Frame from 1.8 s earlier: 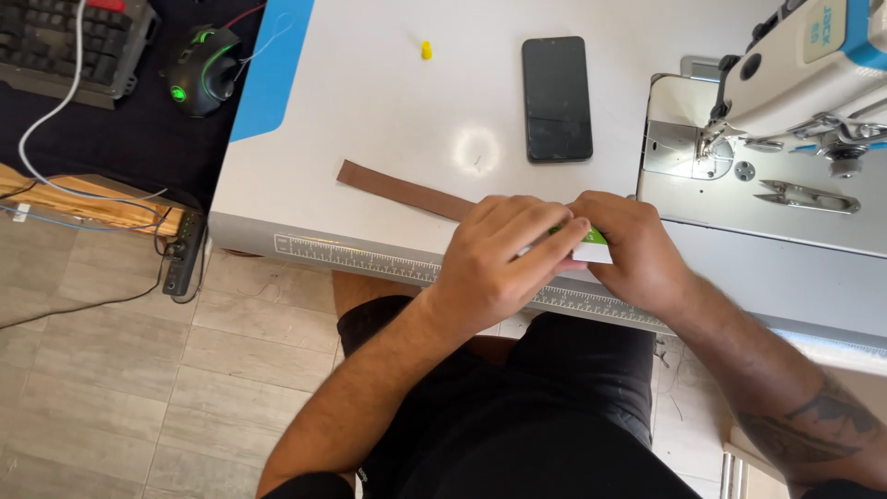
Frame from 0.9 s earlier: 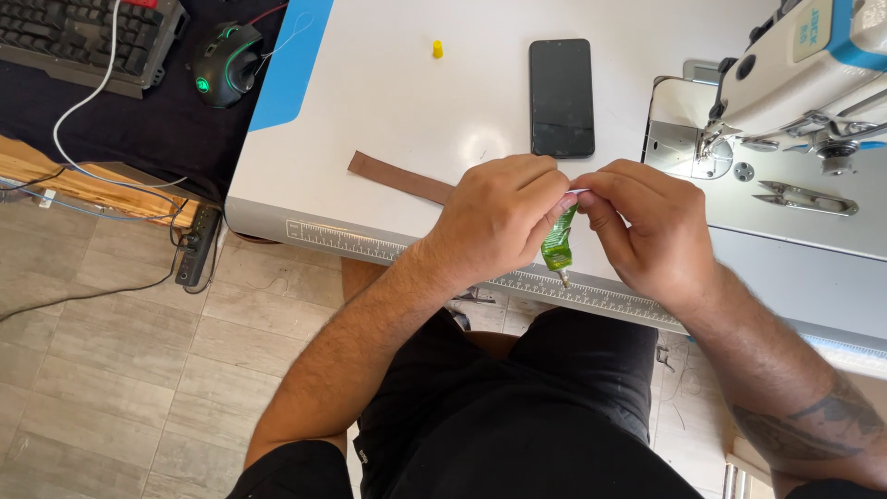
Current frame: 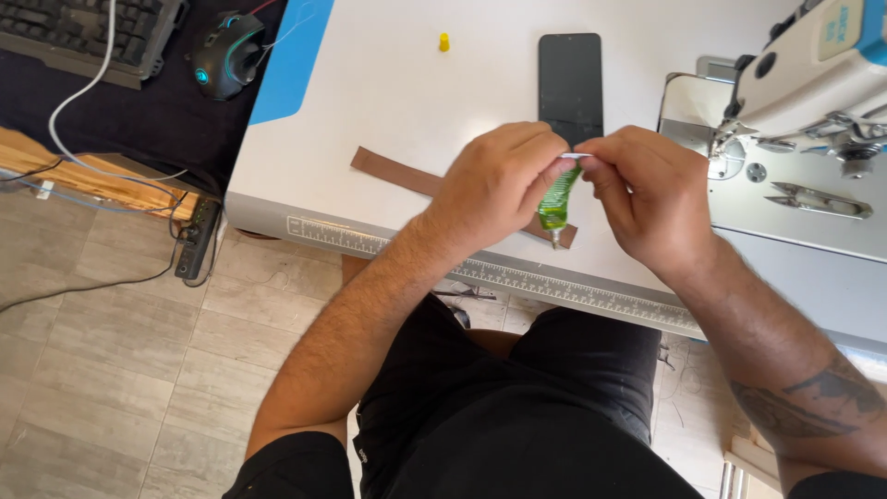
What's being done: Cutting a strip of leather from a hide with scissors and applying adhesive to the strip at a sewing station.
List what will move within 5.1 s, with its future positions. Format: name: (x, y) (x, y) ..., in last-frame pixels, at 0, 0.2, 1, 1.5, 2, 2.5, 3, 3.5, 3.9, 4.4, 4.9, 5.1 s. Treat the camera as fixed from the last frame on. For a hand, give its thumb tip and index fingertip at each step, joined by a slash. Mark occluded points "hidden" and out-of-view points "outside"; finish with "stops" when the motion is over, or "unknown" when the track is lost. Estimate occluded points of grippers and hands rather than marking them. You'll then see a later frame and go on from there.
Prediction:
green glue tube: (557, 198) (552, 192) (548, 195) (551, 202) (560, 204) (537, 197) (566, 183) (596, 206) (586, 222) (579, 220) (586, 221) (574, 225)
left hand: (565, 159)/(567, 161) (560, 154)/(561, 156) (552, 151)/(555, 157) (562, 152)/(542, 178) (560, 168)/(566, 159) (545, 160)/(550, 158) (565, 145)/(580, 148) (537, 248)/(536, 228) (532, 250)/(529, 224) stops
right hand: (579, 149)/(578, 161) (580, 147)/(573, 148) (566, 147)/(568, 158) (574, 165)/(559, 173) (567, 170)/(567, 163) (558, 175)/(556, 173) (542, 197)/(543, 190) (572, 207)/(576, 201) (568, 209)/(567, 212) (559, 209)/(561, 210) (566, 208)/(569, 213) (554, 212)/(562, 217)

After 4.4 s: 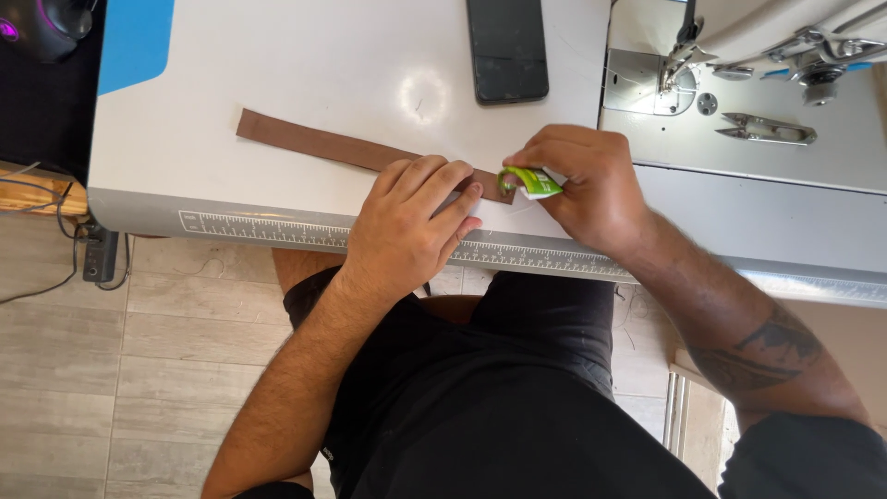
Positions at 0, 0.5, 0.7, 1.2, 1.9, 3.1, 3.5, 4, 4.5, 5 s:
green glue tube: (529, 180) (537, 180) (525, 187) (522, 181) (533, 172) (530, 182) (518, 188) (532, 174) (533, 190) (503, 180)
right hand: (506, 169)/(508, 171) (513, 168)/(518, 173) (500, 173)/(509, 179) (503, 178)/(508, 174) (511, 164)/(517, 164) (511, 173)/(520, 176) (495, 184)/(507, 185) (514, 166)/(521, 169) (513, 182)/(518, 186) (484, 181)/(494, 173)

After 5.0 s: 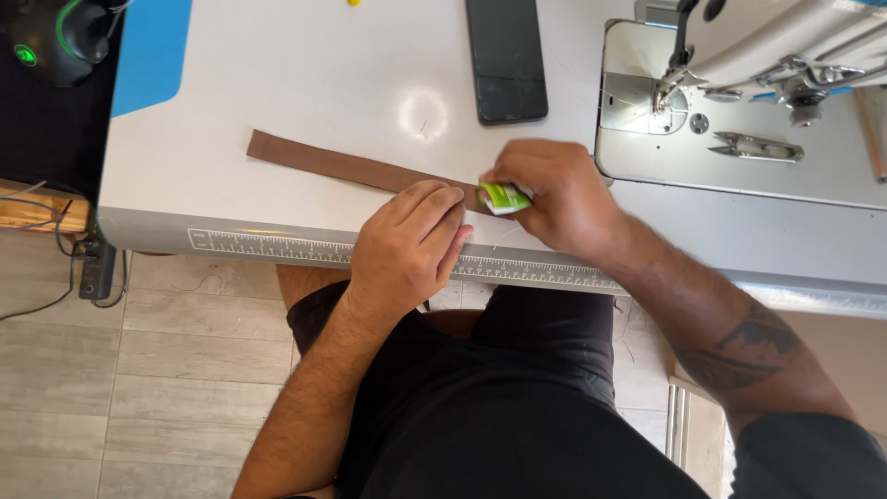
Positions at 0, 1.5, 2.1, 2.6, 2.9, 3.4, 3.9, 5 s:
green glue tube: (503, 197) (531, 196) (504, 182) (491, 191) (503, 199) (485, 205) (486, 185) (434, 103)
brown leather strip: (380, 175) (380, 175) (380, 175) (380, 175) (380, 175) (380, 175) (379, 171) (386, 206)
left hand: (468, 226)/(464, 205) (459, 222)/(455, 203) (460, 222)/(456, 206) (458, 221)/(455, 205) (459, 222)/(457, 206) (455, 220)/(453, 205) (446, 219)/(436, 196) (398, 223)/(396, 199)
right hand: (484, 197)/(494, 190) (504, 195)/(512, 195) (482, 181)/(482, 179) (460, 191)/(470, 184) (478, 195)/(489, 195) (458, 194)/(470, 194) (454, 192)/(459, 178) (401, 114)/(399, 98)

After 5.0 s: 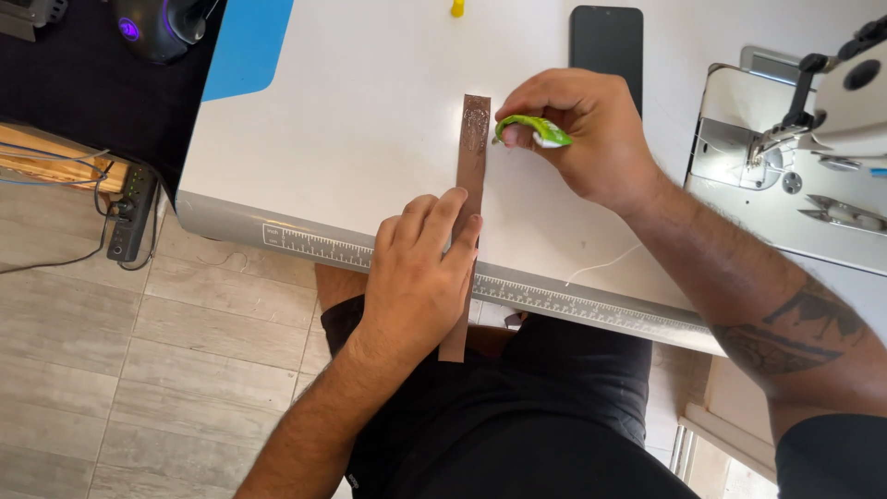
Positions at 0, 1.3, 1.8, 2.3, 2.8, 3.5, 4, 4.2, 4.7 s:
green glue tube: (532, 129) (499, 182) (498, 128) (494, 121) (499, 174) (513, 185) (513, 172) (503, 220) (507, 152)
brown leather strip: (464, 226) (461, 222) (461, 221) (460, 220) (460, 218) (460, 216) (460, 209) (460, 208) (460, 217)
left hand: (470, 243)/(474, 219) (463, 238)/(470, 219) (463, 237)/(469, 220) (463, 238)/(467, 221) (462, 239)/(468, 215) (459, 231)/(447, 235) (461, 257)/(451, 251) (458, 253)/(453, 250) (460, 259)/(461, 251)
right hand: (494, 135)/(497, 119) (456, 193)/(462, 179) (452, 129)/(470, 131) (449, 126)/(474, 124) (461, 183)/(470, 174) (468, 190)/(476, 187) (470, 178)/(482, 168) (479, 208)/(468, 214) (474, 155)/(487, 160)

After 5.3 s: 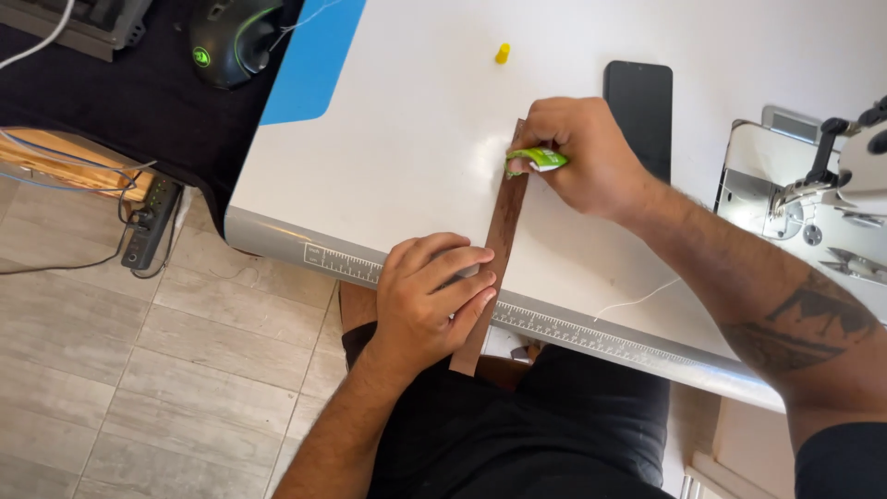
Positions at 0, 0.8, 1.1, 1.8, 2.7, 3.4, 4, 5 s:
green glue tube: (536, 158) (516, 222) (519, 227) (536, 211) (552, 172) (532, 211) (518, 247) (502, 196)
brown leather strip: (499, 247) (496, 248) (496, 247) (495, 243) (495, 229) (493, 215) stops
left hand: (492, 284)/(495, 278) (492, 282)/(493, 279) (492, 283)/(493, 277) (492, 281)/(492, 277) (449, 308)/(481, 299) (472, 303)/(488, 285) stops
right hand: (501, 164)/(520, 160) (488, 221)/(497, 226) (488, 225)/(501, 228) (504, 209)/(522, 213) (527, 181)/(518, 182) (495, 214)/(494, 210) (496, 253)/(490, 244) (499, 207)/(487, 195)

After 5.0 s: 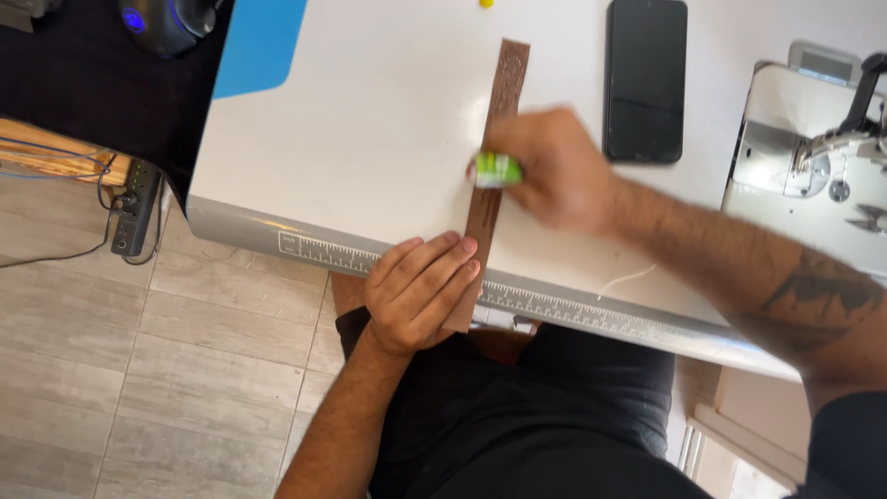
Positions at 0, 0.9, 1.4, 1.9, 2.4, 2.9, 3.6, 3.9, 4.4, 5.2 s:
green glue tube: (496, 169) (482, 187) (491, 205) (534, 133) (513, 148) (528, 101) (532, 152) (540, 171) (524, 172) (518, 175)
left hand: (465, 292)/(486, 266) (465, 285)/(487, 268) (467, 283)/(486, 268) (477, 273)/(479, 266) (478, 272)/(478, 269) (476, 270)/(477, 268) (507, 332)/(474, 220) (548, 176)/(539, 149) (541, 164)/(524, 157) (496, 134)/(484, 178)
right hand: (493, 181)/(480, 168) (476, 192)/(474, 183) (477, 207)/(473, 207) (501, 134)/(497, 128) (495, 144)/(495, 144) (509, 96)/(527, 107) (521, 161)/(513, 171) (511, 169)/(529, 191) (511, 165)/(522, 188) (518, 172)/(538, 187)

